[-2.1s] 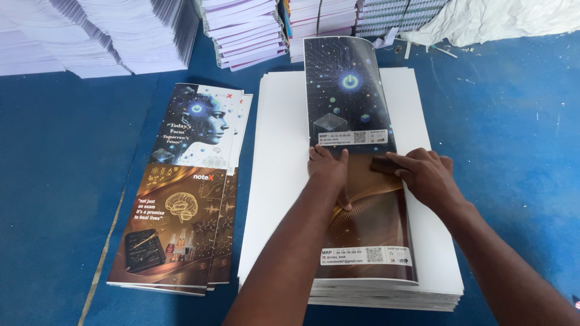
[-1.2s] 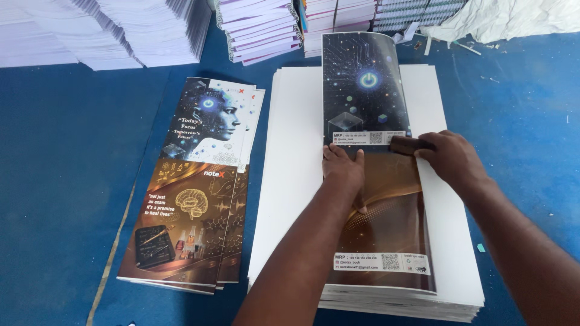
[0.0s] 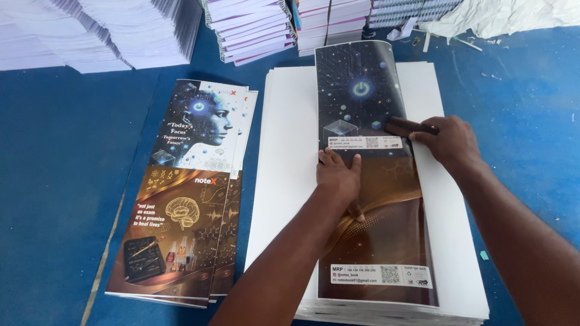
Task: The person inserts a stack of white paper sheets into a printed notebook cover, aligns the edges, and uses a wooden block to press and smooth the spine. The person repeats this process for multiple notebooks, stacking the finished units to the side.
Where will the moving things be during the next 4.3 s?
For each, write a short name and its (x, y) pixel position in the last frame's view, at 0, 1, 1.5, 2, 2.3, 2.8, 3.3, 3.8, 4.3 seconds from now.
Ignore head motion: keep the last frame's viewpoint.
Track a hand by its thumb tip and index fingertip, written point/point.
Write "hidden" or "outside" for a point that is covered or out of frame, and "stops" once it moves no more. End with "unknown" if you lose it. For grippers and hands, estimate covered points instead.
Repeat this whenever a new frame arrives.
wooden block: (410, 129) (409, 110) (408, 101) (406, 92) (406, 85) (406, 76) (408, 71) (400, 77) (398, 96)
right hand: (412, 137)/(421, 129) (409, 118)/(423, 110) (409, 109)/(420, 104) (406, 101)/(419, 97) (404, 93)/(417, 91) (404, 85)/(417, 89) (405, 78)/(419, 83) (400, 84)/(412, 82) (399, 102)/(407, 93)

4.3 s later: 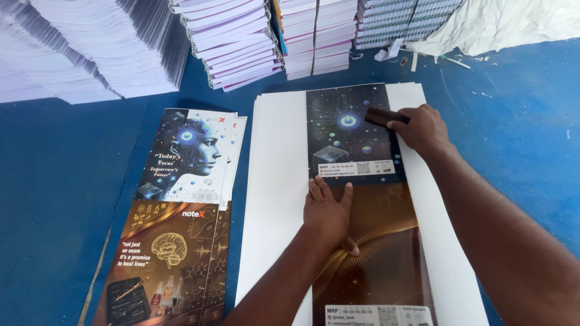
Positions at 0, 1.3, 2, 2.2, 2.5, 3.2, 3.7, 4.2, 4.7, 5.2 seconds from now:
wooden block: (388, 119) (395, 151) (399, 164) (400, 167) (400, 173) (401, 185) (402, 193) (404, 207) (407, 218) (410, 231)
right hand: (389, 125)/(397, 115) (399, 156)/(404, 145) (404, 171)/(409, 155) (404, 173)/(409, 159) (405, 179)/(409, 164) (406, 191)/(412, 174) (409, 200)/(412, 183) (410, 213)/(412, 193) (412, 224)/(411, 205) (415, 237)/(411, 215)

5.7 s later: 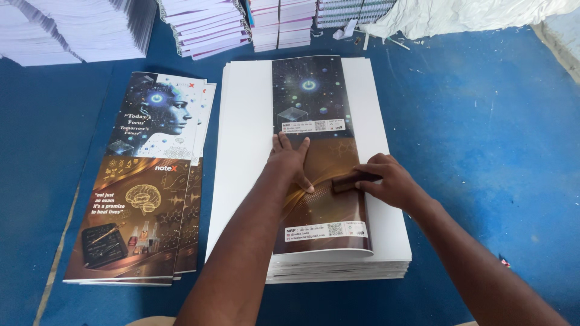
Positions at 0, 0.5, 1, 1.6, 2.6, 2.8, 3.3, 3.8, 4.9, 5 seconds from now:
wooden block: (355, 180) (357, 190) (362, 204) (368, 219) (378, 236) (380, 236) (407, 166) (412, 180) (416, 186) (416, 186)
right hand: (359, 186)/(356, 168) (361, 196)/(357, 179) (366, 208)/(356, 191) (374, 221)/(359, 205) (384, 237)/(372, 224) (386, 237)/(376, 223) (412, 168)/(407, 164) (418, 184)/(424, 174) (360, 182)/(372, 172) (358, 182)/(368, 172)

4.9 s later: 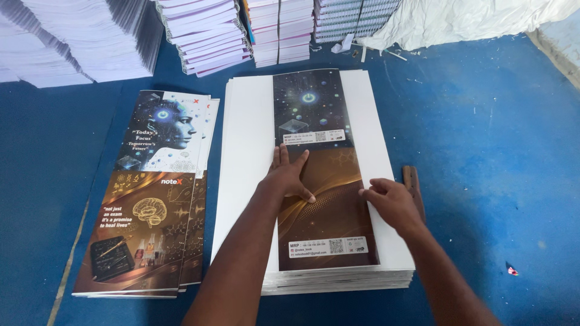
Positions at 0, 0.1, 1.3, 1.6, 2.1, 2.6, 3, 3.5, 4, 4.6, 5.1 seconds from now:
folded printed notebook cover: (318, 154) (319, 153) (321, 151) (316, 147) (308, 151) (291, 151) (261, 146) (231, 148) (214, 156) (163, 167) (148, 176)
left hand: (312, 204)/(306, 149) (313, 205)/(307, 150) (338, 170)/(323, 154) (363, 158)/(337, 124) (348, 152)/(344, 137) (308, 148)/(314, 122) (259, 145)/(252, 104) (219, 148)/(202, 108) (181, 166)/(173, 138) (131, 178)/(119, 153) (112, 193)/(114, 173)
right hand: (362, 192)/(373, 182) (359, 193)/(369, 182) (359, 178)/(360, 184) (354, 171)/(353, 179) (351, 179)/(341, 176) (348, 198)/(343, 188) (346, 198)/(342, 190) stops

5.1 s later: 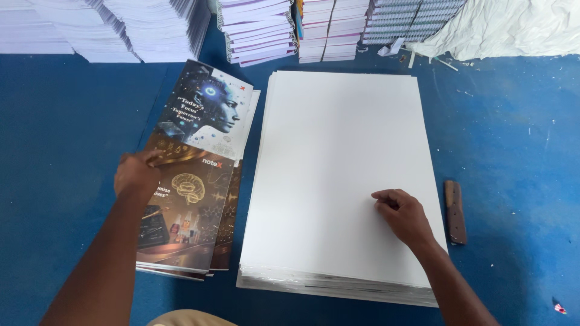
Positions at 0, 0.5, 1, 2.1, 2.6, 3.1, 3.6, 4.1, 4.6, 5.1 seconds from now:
large white sheet: (344, 169) (344, 169) (344, 169) (344, 169) (351, 170) (353, 169) (357, 165) (356, 169) (358, 168) (358, 165)
left hand: (154, 170)/(158, 151) (154, 182)/(150, 162) (174, 173)/(175, 162) (292, 211)/(269, 188) (299, 216)/(268, 190) (300, 217)/(269, 191) (258, 198)/(250, 189) (272, 207)/(270, 204) (273, 207)/(268, 192) (273, 206)/(271, 192)
right hand: (379, 205)/(376, 198) (380, 205)/(377, 198) (380, 205)/(378, 198) (384, 212)/(391, 201) (407, 208)/(448, 194) (430, 200)/(451, 191) (449, 197)/(453, 188) (438, 202)/(445, 207) (442, 200)/(445, 202) (442, 201)/(449, 200)

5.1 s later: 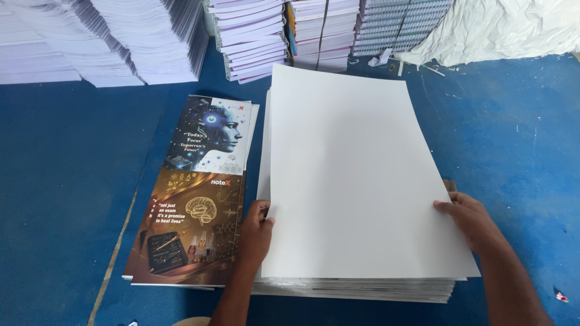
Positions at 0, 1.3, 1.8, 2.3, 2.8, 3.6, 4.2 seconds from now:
large white sheet: (353, 172) (352, 173) (358, 172) (357, 171) (352, 173) (369, 176) (367, 178)
left hand: (272, 218)/(269, 204) (277, 217)/(268, 196) (285, 217)/(281, 192) (288, 221)/(283, 194) (285, 222)/(273, 198) (320, 238)/(302, 214) (316, 242)/(297, 215)
right hand: (436, 202)/(443, 201) (441, 196)/(451, 189) (437, 200)/(444, 196) (436, 201)/(447, 197) (426, 197)/(448, 178) (321, 222)/(327, 214) (292, 212)/(315, 202)

